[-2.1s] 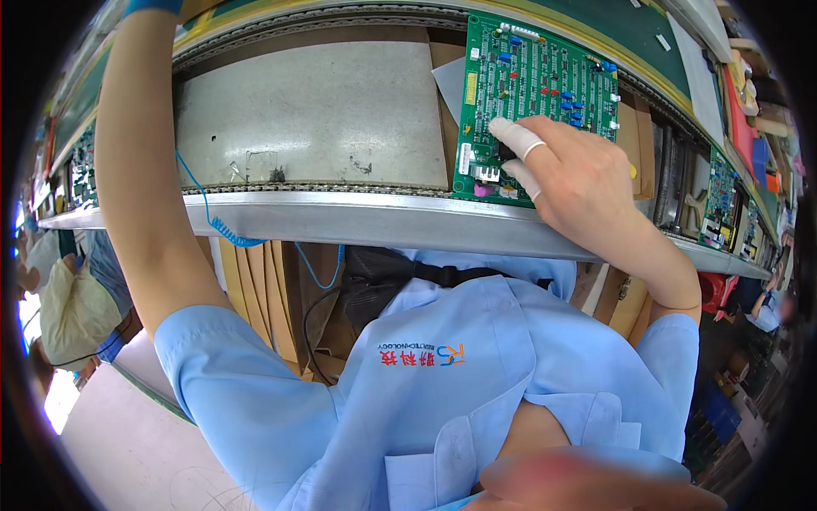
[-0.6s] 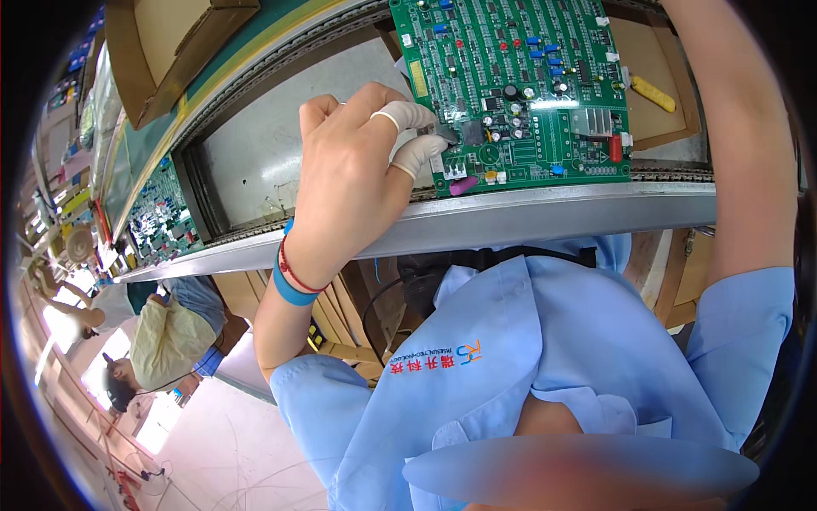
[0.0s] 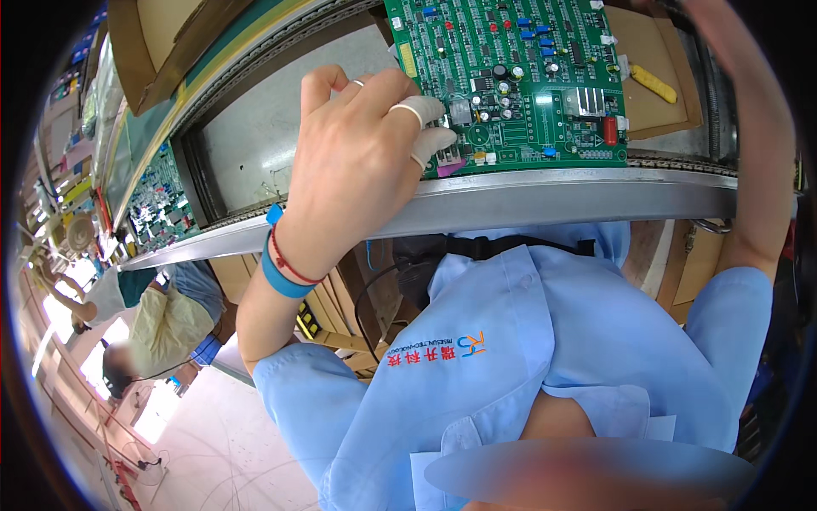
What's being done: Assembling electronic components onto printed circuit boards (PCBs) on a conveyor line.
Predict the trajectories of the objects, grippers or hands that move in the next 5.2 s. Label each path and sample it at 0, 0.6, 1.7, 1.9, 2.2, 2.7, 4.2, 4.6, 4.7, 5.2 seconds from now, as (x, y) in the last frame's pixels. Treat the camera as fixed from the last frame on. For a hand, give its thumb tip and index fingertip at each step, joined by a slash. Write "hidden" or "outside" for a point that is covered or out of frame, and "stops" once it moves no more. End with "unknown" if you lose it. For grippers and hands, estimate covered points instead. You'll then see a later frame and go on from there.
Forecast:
left hand: (436, 132)/(427, 116) (221, 226)/(214, 211) (295, 135)/(290, 122) (324, 135)/(320, 122) (318, 137)/(314, 124) (317, 134)/(317, 120) (289, 145)/(284, 130) (266, 221)/(251, 211) (257, 263)/(247, 259) (299, 295)/(288, 301)
right hand: outside (523, 134)/(492, 117) outside outside (468, 40)/(435, 29) (523, 138)/(517, 124) (709, 183)/(716, 178) (781, 234)/(785, 217) unknown

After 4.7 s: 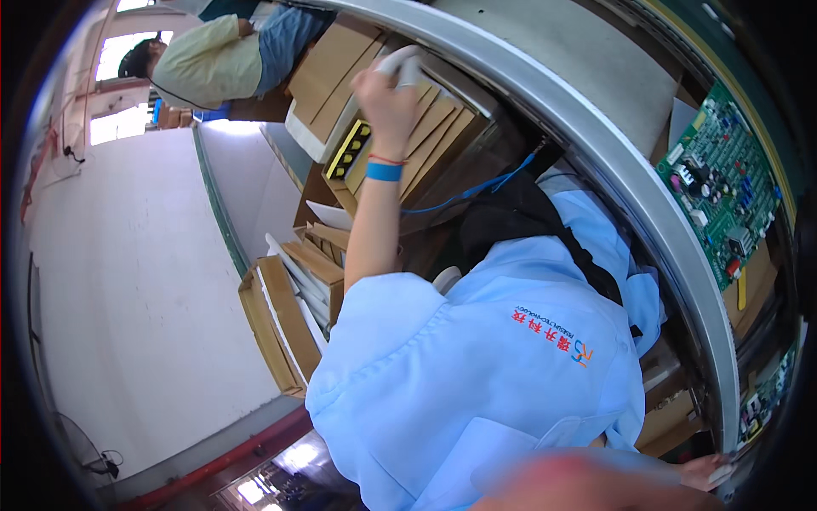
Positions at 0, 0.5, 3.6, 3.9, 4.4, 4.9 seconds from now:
yellow and black transformer: hidden (757, 269) hidden hidden (750, 243) (750, 243)
left hand: (415, 69)/(415, 57) (360, 140)/(347, 135) (719, 225)/(726, 224) (718, 236)/(718, 230) (637, 56)/outside outside
right hand: (727, 464)/(741, 453) (753, 306)/(774, 277) unknown

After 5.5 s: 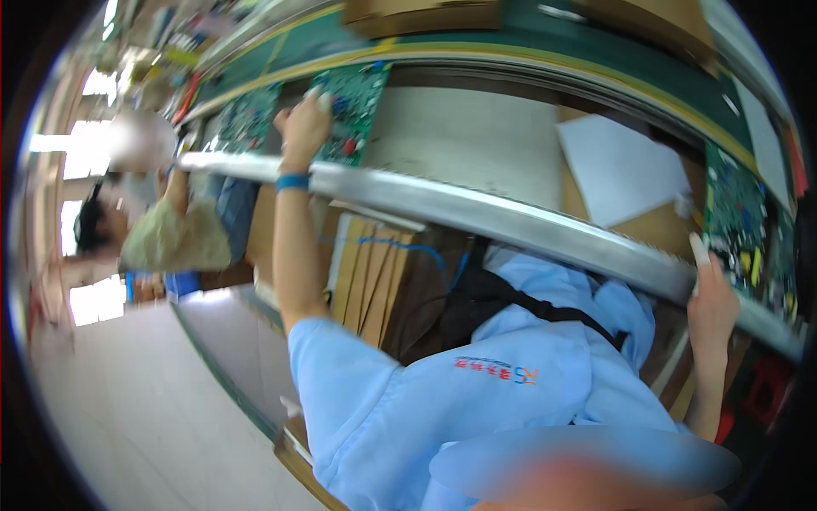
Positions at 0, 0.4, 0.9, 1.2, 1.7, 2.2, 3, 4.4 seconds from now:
green circuit board: (737, 224) (768, 247) (796, 255) (796, 255) (796, 255) (796, 255) (796, 255) hidden
green circuit board: (342, 112) (484, 124) (635, 171) (632, 178) stops
shallow cardboard box: (645, 26) (645, 26) (645, 26) (648, 23) outside hidden hidden hidden
left hand: (326, 98)/(321, 93) (462, 121)/(470, 95) (638, 177)/(652, 152) (590, 37)/(591, 30) outside (651, 2)/outside outside (573, 192)/(558, 198)
right hand: (704, 285)/(697, 236) (711, 294)/(714, 256) (741, 311)/(748, 279) (764, 319)/(769, 295) (722, 107)/(716, 83) (705, 88)/(698, 66) (699, 89)/(701, 89) unknown

